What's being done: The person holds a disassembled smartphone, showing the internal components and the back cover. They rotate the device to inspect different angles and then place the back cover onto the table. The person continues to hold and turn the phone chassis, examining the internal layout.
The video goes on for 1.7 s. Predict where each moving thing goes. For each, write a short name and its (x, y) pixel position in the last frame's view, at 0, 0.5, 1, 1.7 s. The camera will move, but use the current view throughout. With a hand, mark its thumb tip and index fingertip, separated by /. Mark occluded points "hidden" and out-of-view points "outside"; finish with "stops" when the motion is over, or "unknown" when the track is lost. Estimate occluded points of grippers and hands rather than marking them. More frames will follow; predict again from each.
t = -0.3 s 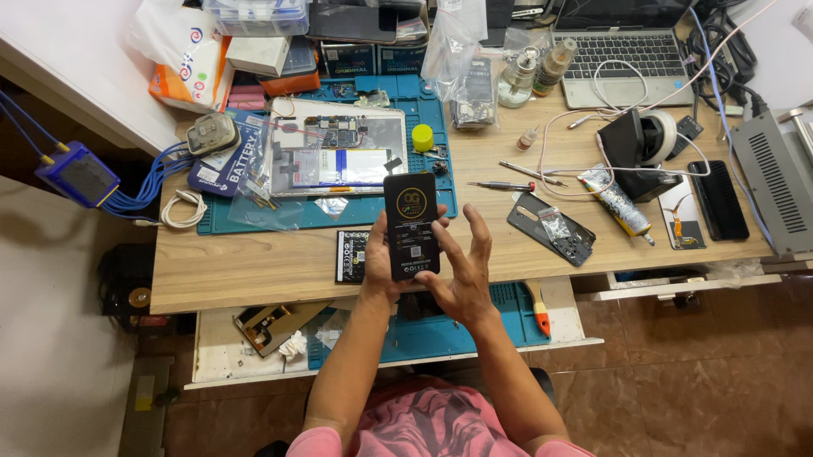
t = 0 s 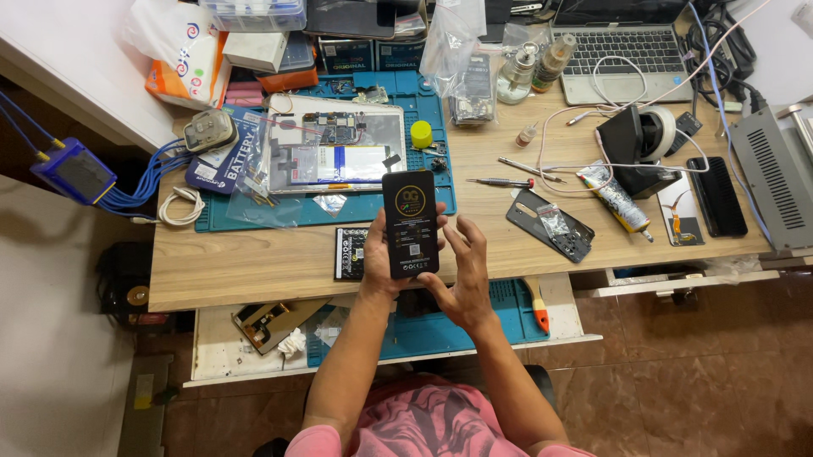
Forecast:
right hand: (418, 274)/(447, 223) (417, 277)/(443, 232) stops

